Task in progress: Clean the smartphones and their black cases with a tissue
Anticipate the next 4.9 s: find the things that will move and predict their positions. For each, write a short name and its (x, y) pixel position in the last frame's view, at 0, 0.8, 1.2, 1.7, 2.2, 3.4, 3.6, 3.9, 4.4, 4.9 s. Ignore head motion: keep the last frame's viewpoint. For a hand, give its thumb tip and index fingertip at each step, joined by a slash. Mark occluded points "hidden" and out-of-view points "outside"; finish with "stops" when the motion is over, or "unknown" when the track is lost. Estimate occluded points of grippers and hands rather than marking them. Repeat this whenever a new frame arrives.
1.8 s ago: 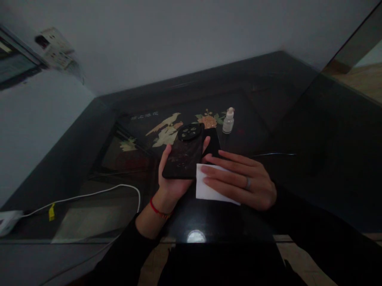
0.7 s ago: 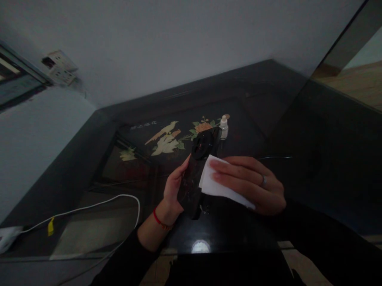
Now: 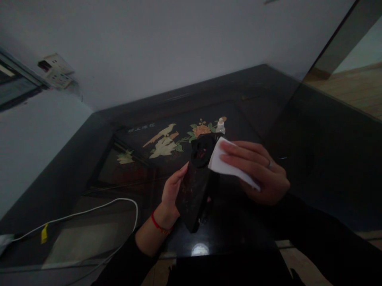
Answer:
black phone case: (198, 183) (208, 183) (209, 183) (211, 183) (214, 187) (177, 155) (175, 153) (179, 156) (173, 161) (173, 161)
white folded tissue: (230, 162) (246, 138) (243, 137) (235, 139) (237, 133) (225, 146) (229, 140) (226, 142) (222, 148) (214, 158)
left hand: (190, 169)/(198, 162) (196, 166)/(222, 171) (198, 167)/(222, 168) (200, 168)/(223, 172) (205, 175)/(211, 158) (183, 158)/(170, 142) (186, 154)/(175, 142) (190, 156)/(179, 144) (194, 153)/(196, 142) (196, 157)/(193, 145)
right hand: (228, 181)/(216, 163) (241, 140)/(231, 133) (236, 138)/(231, 139) (229, 143)/(221, 138) (235, 135)/(228, 130) (222, 149)/(220, 147) (226, 142)/(220, 138) (224, 143)/(218, 139) (224, 151)/(216, 145) (215, 161)/(212, 158)

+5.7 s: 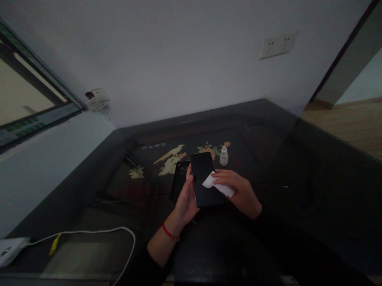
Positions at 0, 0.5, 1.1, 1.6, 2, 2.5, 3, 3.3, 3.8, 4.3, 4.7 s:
dark blue smartphone: (206, 180) (202, 188) (203, 188) (205, 191) (212, 200) (212, 201) (214, 198) (211, 197) (213, 195) (212, 193) (211, 191)
white folded tissue: (217, 184) (217, 195) (217, 194) (229, 176) (209, 195) (219, 174) (205, 204) (210, 186) (199, 223) (201, 215) (203, 219)
left hand: (193, 175)/(191, 164) (191, 181)/(189, 170) (192, 182)/(190, 169) (198, 184)/(194, 171) (203, 190)/(210, 180) (199, 185)/(207, 176) (190, 180)/(207, 176) (188, 180)/(207, 176) (188, 180)/(207, 178) (187, 179)/(205, 175) (185, 180)/(203, 174)
right hand: (218, 188)/(214, 185) (219, 194)/(207, 192) (221, 196)/(206, 188) (226, 180)/(220, 173) (219, 196)/(204, 189) (224, 182)/(212, 174) (213, 204)/(199, 198) (217, 194)/(203, 186) (208, 220)/(194, 215) (209, 217)/(195, 211) (210, 222)/(196, 215)

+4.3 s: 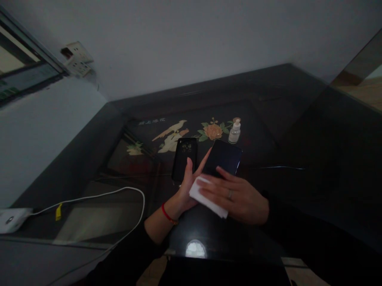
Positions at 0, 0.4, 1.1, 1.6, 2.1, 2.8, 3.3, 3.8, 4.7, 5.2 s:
dark blue smartphone: (218, 172) (217, 171) (213, 172) (214, 174) (213, 172) (205, 166) (203, 165) (204, 166) (215, 173) (210, 170)
white folded tissue: (207, 196) (208, 200) (218, 172) (228, 154) (228, 156) (223, 190) (218, 200) (221, 193) (212, 181) (210, 189)
left hand: (190, 157)/(211, 153) (188, 157)/(209, 152) (186, 156)/(206, 150) (189, 157)/(208, 149) (188, 156)/(204, 148) (181, 155)/(199, 148) (182, 153)/(202, 147) (184, 155)/(196, 148) (190, 158)/(206, 151) (186, 156)/(201, 149)
right hand: (216, 199)/(200, 192) (217, 204)/(201, 196) (225, 183)/(211, 172) (234, 165)/(221, 152) (234, 166)/(222, 154) (228, 199)/(213, 189) (224, 215)/(207, 199) (225, 203)/(213, 193) (220, 191)/(206, 181) (218, 195)/(204, 186)

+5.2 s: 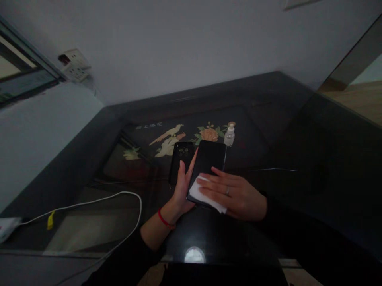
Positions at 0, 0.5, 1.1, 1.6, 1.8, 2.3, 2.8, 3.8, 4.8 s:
dark blue smartphone: (207, 173) (202, 169) (201, 170) (214, 178) (211, 173) (203, 173) (199, 182) (213, 194) (203, 181)
white folded tissue: (207, 192) (211, 207) (217, 174) (207, 193) (204, 212) (233, 166) (211, 183) (218, 160) (226, 157)
left hand: (183, 160)/(197, 153) (179, 158)/(195, 151) (182, 159)/(194, 152) (189, 161)/(207, 154) (188, 158)/(204, 151) (198, 166)/(197, 152) (197, 164)/(216, 170) (198, 167)/(213, 160) (183, 159)/(199, 151)
right hand: (214, 198)/(201, 190) (219, 212)/(202, 201) (222, 185)/(209, 175) (214, 199)/(198, 191) (213, 223)/(195, 213) (236, 167)/(223, 160) (220, 193)/(203, 181) (223, 171)/(209, 162) (231, 168)/(218, 157)

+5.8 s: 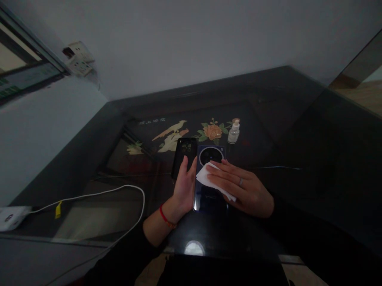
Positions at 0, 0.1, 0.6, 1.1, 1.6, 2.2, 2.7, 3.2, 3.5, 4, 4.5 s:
dark blue smartphone: (211, 179) (216, 185) (217, 178) (214, 176) (210, 174) (206, 169) (205, 168) (207, 171) (207, 170) stops
white folded tissue: (214, 180) (211, 180) (206, 205) (211, 186) (213, 181) (212, 215) (218, 206) (223, 184) (220, 209) (220, 218) (217, 230)
left hand: (189, 158)/(207, 153) (195, 163)/(210, 157) (188, 157)/(212, 153) (186, 157)/(208, 152) (183, 155)/(203, 149) (179, 151)/(204, 143) (178, 151)/(202, 143) (180, 153)/(202, 145) (178, 151)/(206, 143) (180, 152)/(202, 143) (178, 151)/(196, 141)
right hand: (220, 192)/(206, 180) (219, 189)/(203, 179) (216, 210)/(199, 202) (217, 197)/(204, 189) (219, 190)/(206, 184) (219, 218)/(206, 212) (223, 214)/(211, 206) (226, 192)/(216, 184) (225, 210)/(214, 205) (221, 219)/(211, 215) (216, 229)/(208, 227)

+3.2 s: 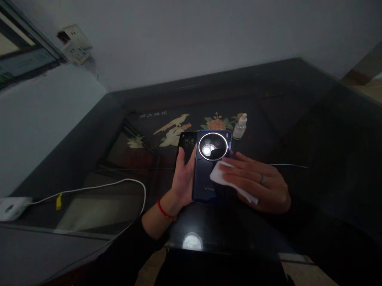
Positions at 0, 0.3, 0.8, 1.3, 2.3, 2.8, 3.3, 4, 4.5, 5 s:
dark blue smartphone: (212, 166) (212, 165) (213, 165) (211, 162) (226, 179) (220, 173) (215, 169) (221, 175) (224, 183) (225, 181)
white folded tissue: (230, 180) (227, 206) (227, 215) (223, 227) (220, 182) (218, 179) (218, 208) (242, 150) (231, 158) (228, 165)
left hand: (183, 147)/(206, 139) (182, 144)/(211, 137) (184, 146)/(206, 136) (182, 145)/(201, 134) (197, 157)/(221, 154) (192, 152)/(213, 147) (186, 148)/(209, 141) (195, 152)/(219, 146) (201, 157)/(222, 150) (205, 157)/(224, 153)
right hand: (234, 188)/(222, 180) (232, 207)/(220, 201) (229, 215)/(217, 211) (223, 226)/(213, 223) (228, 192)/(214, 182) (224, 191)/(210, 183) (228, 212)/(214, 205) (250, 161)/(235, 150) (238, 170)/(223, 159) (236, 174)/(219, 165)

